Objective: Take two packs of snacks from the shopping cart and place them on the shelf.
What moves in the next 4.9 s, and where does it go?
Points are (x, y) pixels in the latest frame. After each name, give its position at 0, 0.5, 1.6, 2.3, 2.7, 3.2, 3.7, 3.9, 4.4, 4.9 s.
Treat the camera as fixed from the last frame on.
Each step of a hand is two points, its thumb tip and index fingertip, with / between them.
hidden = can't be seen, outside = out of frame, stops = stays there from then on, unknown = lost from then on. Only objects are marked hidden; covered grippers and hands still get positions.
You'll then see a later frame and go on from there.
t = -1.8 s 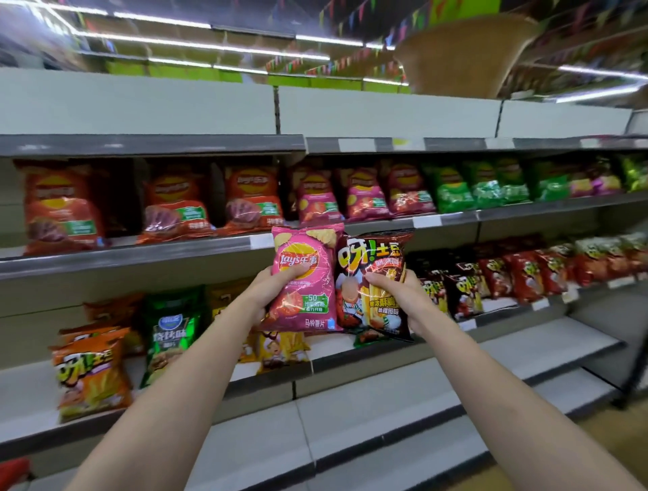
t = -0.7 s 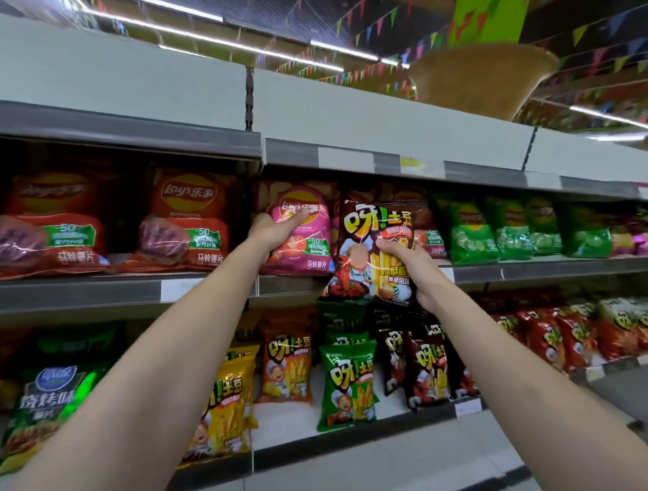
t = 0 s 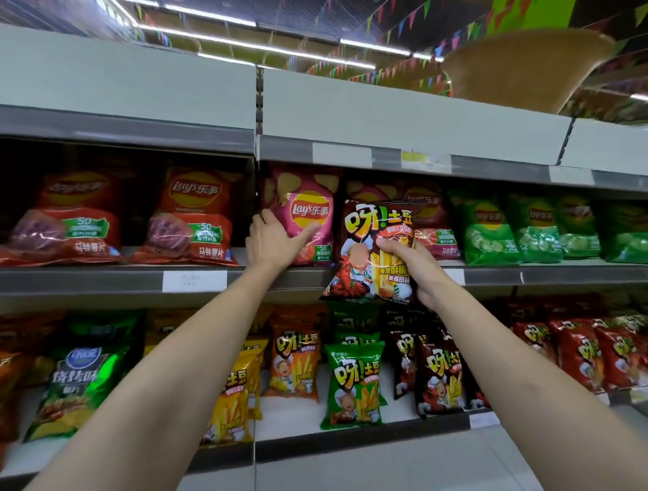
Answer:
pink Lay's chip bag: (307, 216) (311, 215) (335, 227) (335, 227) (335, 227) (335, 227) (335, 227) (335, 227) (335, 227) hidden
dark brown potato stick bag: (374, 250) (400, 262) (614, 352) (553, 356) (547, 357) (567, 357) (593, 364) (593, 364) hidden hidden
left hand: (317, 222)/(266, 213) (334, 233)/(308, 235) (635, 338)/(545, 315) (551, 353)/(518, 343) (533, 357)/(509, 349) (536, 355)/(532, 354) (513, 365)/(526, 364) (491, 396)/(489, 395) outside unknown
right hand: (374, 243)/(383, 239) (398, 254)/(400, 246) (617, 350)/(619, 338) (554, 361)/(555, 349) (552, 367)/(550, 355) (559, 362)/(548, 351) (546, 356)/(539, 361) (523, 372)/(524, 382) outside outside

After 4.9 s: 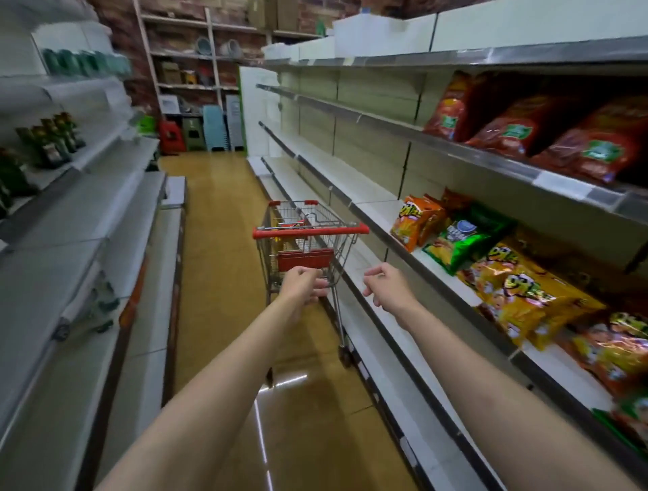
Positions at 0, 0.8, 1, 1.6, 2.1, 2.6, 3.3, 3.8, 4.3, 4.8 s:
yellow potato stick bag: (278, 234) (278, 234) (278, 234) (278, 234) (278, 234) (278, 234) (278, 236) (284, 227) (278, 198) (263, 174)
red potato stick bag: hidden (293, 229) (293, 229) (293, 229) (293, 229) (293, 229) (292, 232) (298, 226) (295, 190) (284, 158)
left hand: (317, 272)/(321, 275) (278, 205)/(279, 209) (290, 198)/(291, 202) (299, 193)/(300, 194) (283, 207)/(283, 205) (286, 220)/(286, 220) (286, 240)/(271, 239) (285, 226)/(280, 228) (276, 198)/(274, 198) (262, 170)/(254, 172)
right hand: (369, 276)/(365, 276) (307, 202)/(303, 203) (315, 193)/(312, 195) (318, 189)/(316, 191) (301, 200)/(300, 201) (295, 213)/(294, 215) (300, 230)/(300, 222) (298, 223)/(303, 229) (295, 191)/(296, 195) (290, 158)/(293, 161)

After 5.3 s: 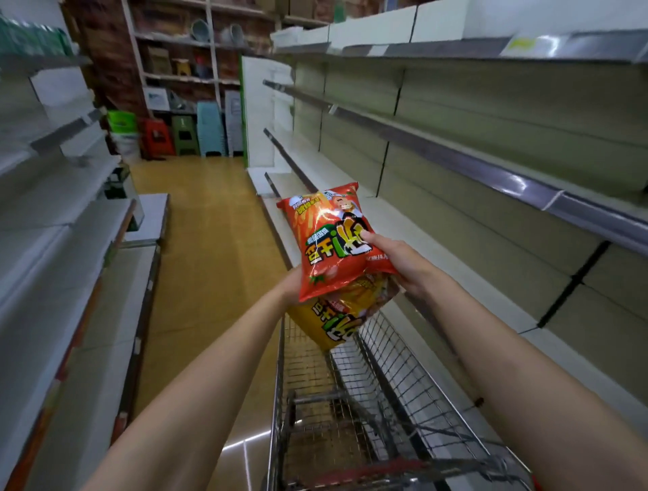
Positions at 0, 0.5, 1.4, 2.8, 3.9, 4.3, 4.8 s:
yellow potato stick bag: (342, 309) (406, 296) (439, 322) (627, 341) (634, 404) outside hidden
red potato stick bag: (332, 240) (424, 228) outside outside outside hidden hidden
left hand: (350, 292)/(341, 268) (387, 273)/(329, 239) (516, 423)/(447, 338) (602, 423)/(565, 326) outside/(594, 356) outside unknown
right hand: (357, 234)/(346, 248) (454, 232)/(436, 250) outside outside outside unknown

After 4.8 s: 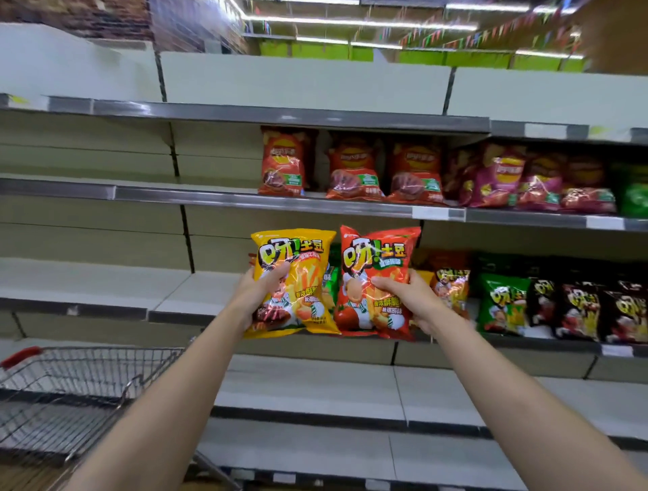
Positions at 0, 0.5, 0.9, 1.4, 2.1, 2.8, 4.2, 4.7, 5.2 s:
yellow potato stick bag: (292, 282) (312, 323) (337, 348) (371, 331) (351, 312) (346, 312) (341, 301) (341, 301) hidden
red potato stick bag: (376, 281) (403, 339) (427, 364) (442, 332) (422, 301) (422, 299) (498, 306) outside outside
left hand: (293, 262)/(278, 269) (335, 303)/(298, 301) (366, 324)/(338, 331) (405, 314)/(385, 308) (367, 294)/(346, 287) (371, 290)/(333, 287) (492, 297)/(476, 287) outside/(644, 313) outside
right hand: (369, 282)/(383, 273) (404, 338)/(411, 328) (429, 360)/(433, 354) (439, 325)/(453, 322) (421, 291)/(433, 289) (426, 292)/(434, 284) (520, 310)/(515, 295) outside outside

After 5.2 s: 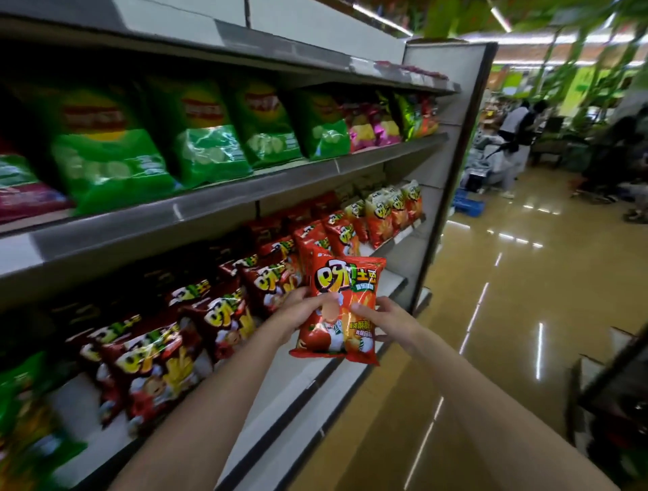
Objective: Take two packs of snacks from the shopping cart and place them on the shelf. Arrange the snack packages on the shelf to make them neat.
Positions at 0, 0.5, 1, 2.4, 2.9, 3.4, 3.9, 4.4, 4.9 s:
red potato stick bag: (340, 307) (396, 281) (416, 242) (351, 237) (363, 231) stops
left hand: (338, 293)/(327, 290) (400, 270)/(391, 268) (429, 230)/(406, 233) (364, 234)/(356, 238) (381, 217)/(380, 217) (417, 201)/(415, 202) (404, 189)/(403, 193) (382, 191)/(376, 197) (377, 199)/(369, 199)
right hand: (347, 303)/(360, 300) (407, 275)/(411, 279) (435, 236)/(437, 234) (371, 231)/(364, 231) (393, 214)/(384, 211) (425, 199)/(417, 197) (412, 192)/(407, 190) (398, 178)/(393, 179) (390, 195)/(379, 192)

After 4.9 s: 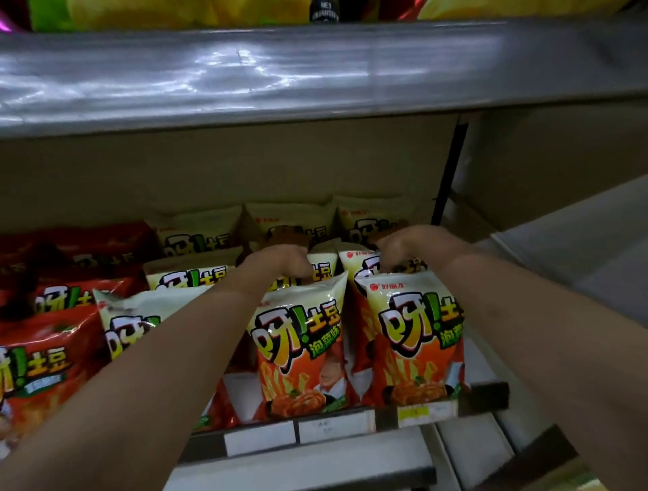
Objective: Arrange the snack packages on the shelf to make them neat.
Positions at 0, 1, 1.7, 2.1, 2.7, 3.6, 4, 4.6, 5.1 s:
cream and orange potato stick bag: (415, 339) (415, 339) (412, 332) (407, 321) (413, 328) (417, 296) stops
cream and orange potato stick bag: (301, 349) (301, 349) (301, 344) (306, 321) (309, 328) stops
cream and orange potato stick bag: (373, 268) (372, 251) (396, 248) stops
cream and orange potato stick bag: (312, 268) (313, 255) (301, 254) stops
cream and orange potato stick bag: (190, 273) (190, 273) (190, 273) (190, 273) (190, 273) (190, 273) (191, 276) (205, 279) (174, 268)
red potato stick bag: (81, 294) (81, 294) (81, 294) (81, 294) (81, 294) (84, 296) (86, 297) (106, 298) (109, 284)
left hand: (307, 277)/(302, 266) (319, 272)/(307, 227) (315, 360)/(299, 270) (323, 343)/(308, 261) (307, 377)/(279, 268) (52, 315)/(61, 304) (54, 270)/(50, 292) (88, 313)/(97, 294) (103, 293)/(99, 238)
right hand: (379, 276)/(372, 250) (371, 260)/(377, 228) (402, 337)/(384, 267) (394, 332)/(395, 265) (350, 360)/(358, 257) (140, 296)/(161, 277) (182, 269)/(211, 253) (192, 294)/(215, 283) (155, 270)/(175, 221)

